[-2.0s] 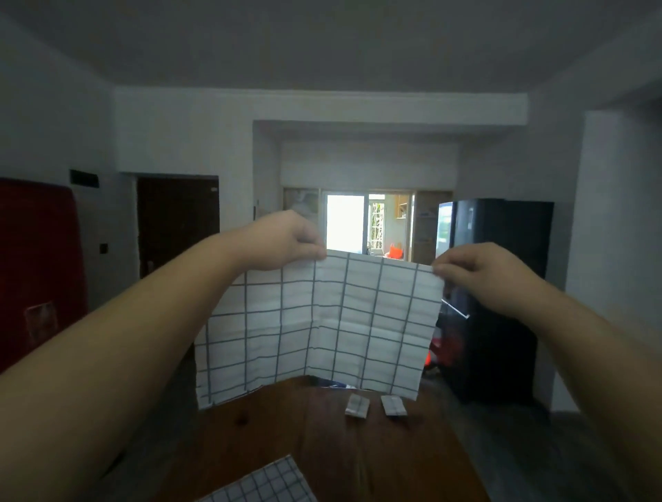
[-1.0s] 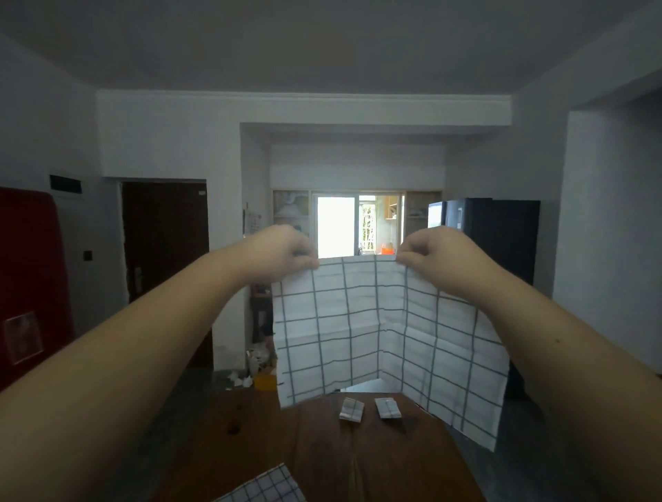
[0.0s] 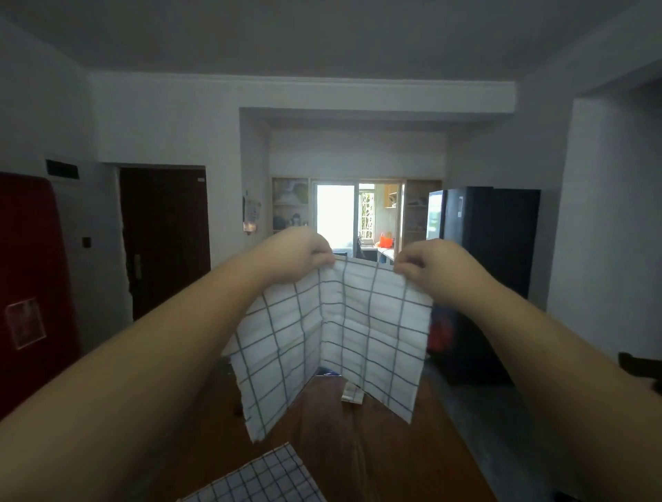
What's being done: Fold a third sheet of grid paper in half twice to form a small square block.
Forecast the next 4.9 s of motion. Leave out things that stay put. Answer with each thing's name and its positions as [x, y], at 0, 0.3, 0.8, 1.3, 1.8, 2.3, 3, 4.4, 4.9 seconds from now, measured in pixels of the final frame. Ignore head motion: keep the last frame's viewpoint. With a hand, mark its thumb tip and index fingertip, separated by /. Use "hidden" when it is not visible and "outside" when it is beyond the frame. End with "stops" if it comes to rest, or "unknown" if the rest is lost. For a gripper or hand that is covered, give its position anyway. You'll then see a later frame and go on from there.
white grid-patterned sheet: [331, 329] [326, 333] [322, 334] [354, 335] [391, 362] [384, 364] [381, 370] [369, 370] [377, 381]
left hand: [333, 257]/[329, 263] [332, 271]/[325, 275] [325, 270]/[335, 274] [349, 270]/[371, 276] [361, 271]/[371, 268] [374, 294]/[376, 297] [318, 322]/[323, 323] [366, 304]/[356, 311] [382, 291]/[379, 296]
right hand: [395, 264]/[392, 269] [417, 274]/[418, 285] [404, 281]/[406, 302] [385, 280]/[377, 276] [388, 282]/[385, 292] [382, 286]/[378, 291] [397, 281]/[386, 287] [390, 292]/[381, 297] [381, 297]/[373, 305]

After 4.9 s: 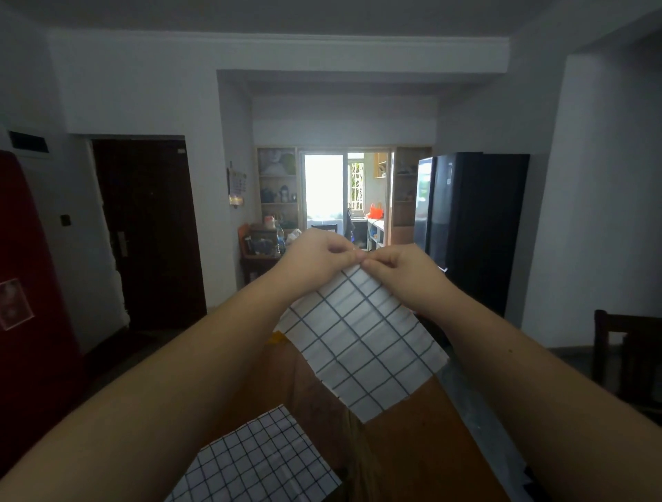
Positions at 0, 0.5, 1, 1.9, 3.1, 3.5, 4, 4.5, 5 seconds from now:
white grid-patterned sheet: [360, 340] [330, 310] [309, 293] [317, 306] [369, 350] [367, 340] [361, 316] [369, 327] [350, 343]
left hand: [364, 251]/[361, 257] [320, 219]/[320, 227] [290, 212]/[294, 219] [310, 218]/[310, 223] [348, 259]/[340, 256] [378, 286]/[377, 288] [348, 253]/[356, 258] [353, 265]/[357, 267] [347, 274]/[351, 277]
right hand: [363, 257]/[355, 266] [382, 283]/[376, 293] [398, 285]/[390, 290] [375, 294]/[376, 310] [379, 291]/[377, 298] [378, 293]/[377, 296] [392, 275]/[391, 276] [390, 272]/[385, 274] [380, 288]/[377, 292]

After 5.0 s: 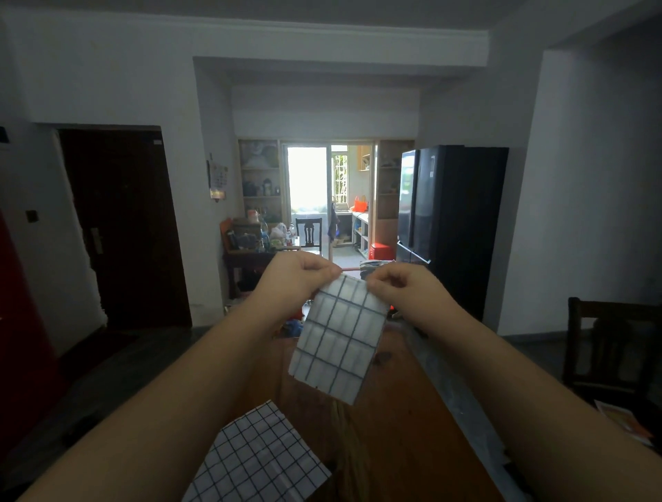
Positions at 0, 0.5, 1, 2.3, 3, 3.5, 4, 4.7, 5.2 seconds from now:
white grid-patterned sheet: [339, 337] [322, 372] [310, 353] [371, 335] [365, 330] [386, 328] [372, 316] [363, 314] [342, 301]
left hand: [335, 268]/[339, 271] [338, 296]/[339, 300] [322, 287]/[323, 290] [349, 305]/[355, 310] [350, 293]/[356, 283] [354, 314]/[339, 336] [337, 300]/[346, 288] [336, 275]/[344, 273] [318, 277]/[326, 277]
right hand: [369, 281]/[366, 285] [340, 309]/[355, 325] [342, 307]/[338, 309] [390, 258]/[388, 265] [377, 266]/[375, 271] [405, 255]/[401, 261] [389, 252]/[387, 258] [394, 255]/[376, 263] [370, 319]/[364, 268]

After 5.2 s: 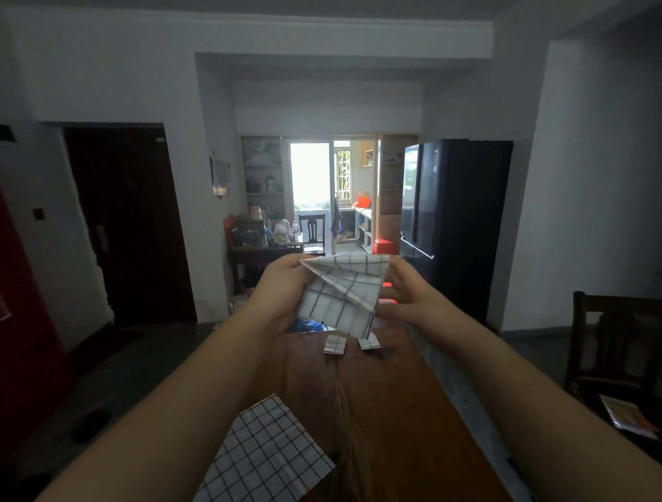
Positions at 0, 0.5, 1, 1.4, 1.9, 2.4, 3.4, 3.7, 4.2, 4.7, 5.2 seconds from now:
white grid-patterned sheet: [344, 294] [363, 291] [366, 311] [377, 316] [384, 297] [390, 291] [386, 321] [387, 332] [383, 319] [379, 303] [381, 333]
left hand: [321, 270]/[328, 270] [333, 282]/[347, 281] [341, 274]/[352, 285] [359, 282]/[373, 275] [344, 284]/[353, 294] [356, 294]/[359, 301] [350, 287]/[357, 291] [354, 292]/[360, 302] [348, 280]/[357, 288] [341, 273]/[350, 280] [348, 294]/[351, 305]
right hand: [372, 311]/[367, 261] [380, 278]/[373, 266] [403, 293]/[387, 286] [391, 290]/[383, 283] [411, 276]/[400, 271] [415, 282]/[412, 279] [395, 279]/[385, 289] [395, 278]/[381, 290] [398, 300]/[390, 317] [414, 319]/[397, 325] [409, 321]/[392, 331]

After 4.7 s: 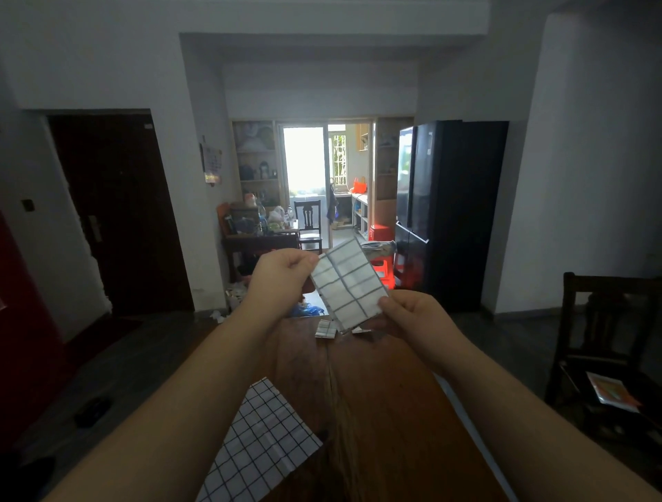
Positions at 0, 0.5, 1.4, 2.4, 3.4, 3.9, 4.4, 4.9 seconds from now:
white grid-patterned sheet: [350, 285] [351, 315] [223, 368] outside outside [654, 325] [536, 279] [446, 255]
left hand: [312, 256]/[321, 263] [319, 276]/[323, 287] [204, 366]/[219, 363] outside outside [636, 342]/[628, 333] [527, 290]/[522, 287] [440, 262]/[437, 261]
right hand: [384, 300]/[368, 306] [378, 302]/[363, 312] [249, 323]/[241, 333] outside outside outside [541, 287]/[540, 288] [452, 262]/[451, 262]

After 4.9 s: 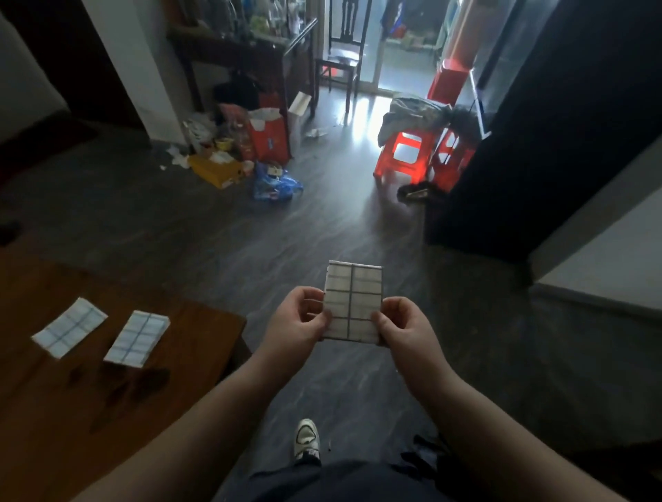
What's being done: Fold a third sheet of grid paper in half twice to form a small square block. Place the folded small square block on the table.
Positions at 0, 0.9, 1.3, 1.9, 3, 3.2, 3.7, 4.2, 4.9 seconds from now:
white grid-patterned sheet: [352, 301] [254, 115] [120, 140] outside outside outside outside hidden hidden
left hand: [330, 310]/[327, 300] [246, 130]/[238, 124] [119, 161]/[104, 158] outside [4, 289]/outside [12, 280]/outside [80, 259]/[78, 284] [294, 190]/[319, 201] [437, 302]/[474, 323]
right hand: [374, 314]/[375, 312] [270, 122]/[268, 112] [142, 146]/[132, 134] outside outside outside [45, 259]/[32, 287] [272, 199]/[281, 219] [395, 333]/[415, 374]

